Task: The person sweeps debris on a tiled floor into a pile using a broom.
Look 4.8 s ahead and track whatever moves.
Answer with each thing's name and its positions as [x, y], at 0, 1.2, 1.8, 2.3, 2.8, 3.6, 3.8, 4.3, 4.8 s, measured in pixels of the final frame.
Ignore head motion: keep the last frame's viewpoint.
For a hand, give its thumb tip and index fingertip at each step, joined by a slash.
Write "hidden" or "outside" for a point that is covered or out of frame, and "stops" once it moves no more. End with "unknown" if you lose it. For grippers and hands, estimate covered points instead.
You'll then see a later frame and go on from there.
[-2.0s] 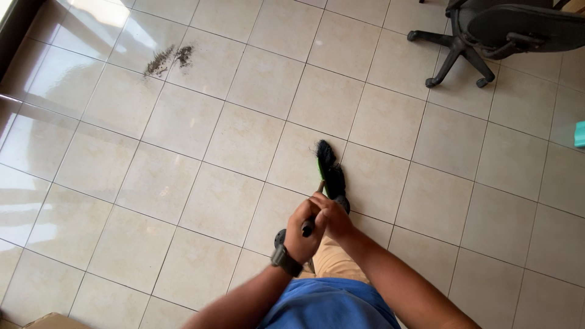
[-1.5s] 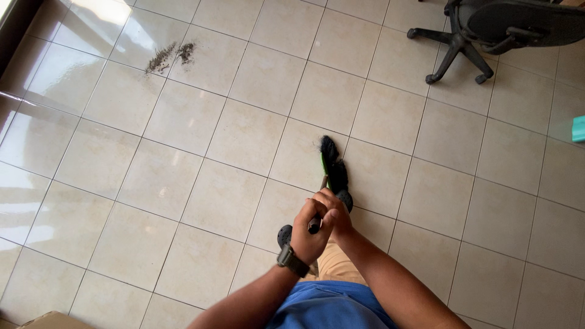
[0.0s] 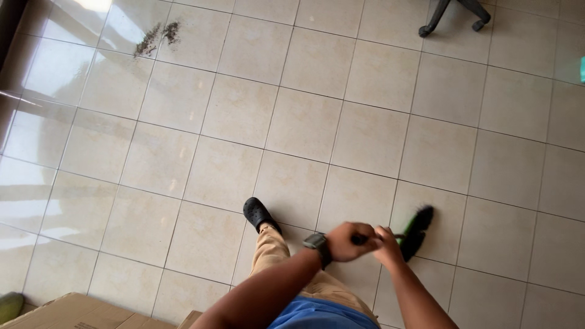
green and black broom: [399, 237] [332, 100] [270, 34] [195, 7] [274, 77] [149, 92] [137, 80] [189, 50] [341, 63]
left hand: [379, 246]/[376, 243] [287, 122]/[286, 124] [245, 25]/[241, 36] [219, 14]/[205, 22] [226, 83]/[230, 89] [87, 89]/[93, 86] [99, 96]/[101, 92] [143, 100]/[148, 90] [299, 60]/[304, 56]
right hand: [370, 239]/[374, 233] [320, 136]/[326, 139] [261, 82]/[266, 81] [211, 62]/[218, 62] [278, 118]/[284, 117] [161, 117]/[166, 117] [162, 105]/[164, 109] [204, 102]/[211, 101] [338, 104]/[338, 100]

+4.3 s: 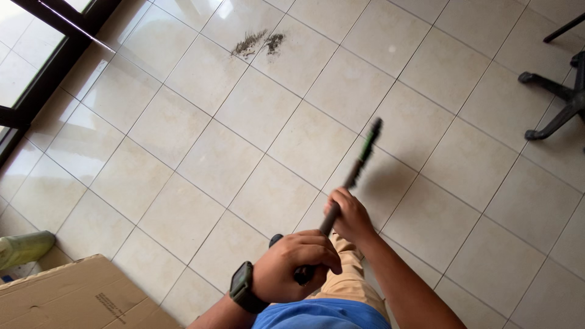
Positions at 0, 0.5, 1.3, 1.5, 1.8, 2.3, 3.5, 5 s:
green and black broom: [351, 180] [469, 201] [385, 114] [448, 122] [504, 171] [478, 100] [521, 15] outside
left hand: [319, 269]/[333, 270] [446, 212]/[450, 205] [438, 180]/[462, 171] [471, 188]/[500, 180] [502, 181]/[509, 175] [469, 93]/[466, 91] outside/[526, 4] outside
right hand: [327, 206]/[333, 207] [434, 218]/[435, 214] [366, 150]/[372, 149] [412, 160]/[418, 160] [456, 191]/[462, 190] [438, 129]/[441, 128] [464, 71]/[472, 71] outside

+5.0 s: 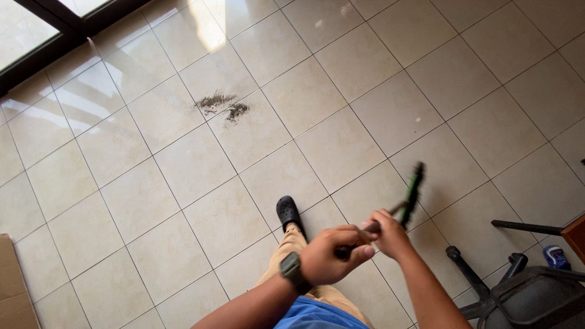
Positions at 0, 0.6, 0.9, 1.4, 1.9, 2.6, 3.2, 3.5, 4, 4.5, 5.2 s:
green and black broom: [393, 212] [298, 136] [233, 99] [314, 53] [312, 49] outside [251, 31] [196, 47] [252, 31] [219, 86] [161, 61]
left hand: [372, 253]/[368, 251] [259, 151]/[267, 148] [225, 123]/[234, 114] [278, 81]/[285, 73] [278, 53]/[283, 45] outside [249, 38]/[249, 37] [212, 33]/[212, 30] [244, 40]/[245, 29] [192, 91]/[195, 81] [132, 88]/[132, 73]
right hand: [367, 227]/[372, 226] [289, 166]/[288, 161] [233, 136]/[239, 133] [309, 104]/[316, 104] [303, 97]/[304, 93] [303, 48]/[306, 46] [267, 77]/[265, 73] [225, 94]/[223, 89] [280, 75]/[272, 75] [242, 126]/[240, 121] [197, 103]/[202, 99]

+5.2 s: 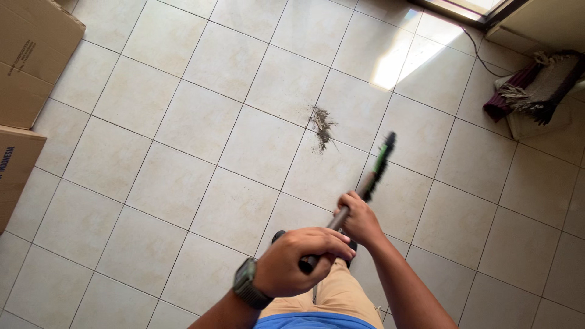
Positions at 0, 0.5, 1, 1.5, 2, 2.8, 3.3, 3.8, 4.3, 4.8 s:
green and black broom: [360, 188] [351, 152] [406, 134] [398, 149] [373, 136] [513, 176] [445, 86] [500, 45] [524, 27] outside
left hand: [329, 259]/[346, 256] [350, 201]/[359, 195] [422, 209]/[438, 202] [397, 188]/[404, 180] [415, 209]/[423, 201] [529, 212]/[521, 205] [496, 115]/[492, 114] outside [550, 29]/[538, 36] outside
right hand: [334, 209]/[341, 209] [329, 178]/[334, 176] [371, 173]/[376, 171] [369, 178]/[371, 175] [351, 174]/[353, 168] [464, 195]/[469, 192] [416, 126]/[417, 122] [466, 100]/[466, 96] [487, 72]/[487, 68] [445, 50]/[446, 47]

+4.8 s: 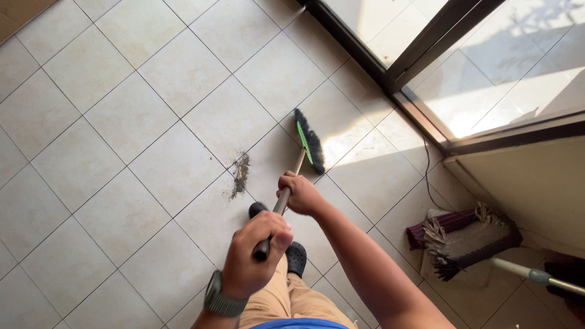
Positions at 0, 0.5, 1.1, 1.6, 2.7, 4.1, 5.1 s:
green and black broom: [297, 167] [364, 127] [257, 77] [317, 43] [279, 36] [225, 109] [221, 173]
left hand: [289, 231]/[283, 237] [337, 148]/[335, 156] [240, 71]/[236, 88] [296, 68]/[295, 86] [309, 53]/[305, 79] [264, 103]/[274, 124] [246, 194]/[254, 206]
right hand: [279, 193]/[284, 190] [345, 156]/[350, 155] [250, 124]/[255, 122] [310, 95]/[312, 92] [293, 98]/[293, 91] [258, 154]/[255, 148] [249, 198]/[248, 193]

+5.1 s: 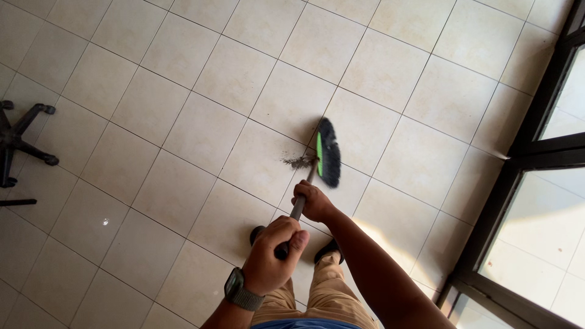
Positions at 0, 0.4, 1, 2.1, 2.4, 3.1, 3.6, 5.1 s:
green and black broom: [310, 177] [288, 196] [278, 235] outside outside [182, 235] [104, 222] [187, 211]
left hand: [307, 232]/[298, 241] [227, 278]/[214, 280] [236, 214]/[232, 225] outside outside outside [129, 220]/[135, 217] [216, 201]/[214, 204]
right hand: [294, 200]/[298, 197] [274, 222]/[280, 220] [264, 232]/[272, 227] outside [234, 290]/[242, 284] [173, 256]/[184, 249] [63, 241]/[64, 242] [173, 256]/[184, 264]

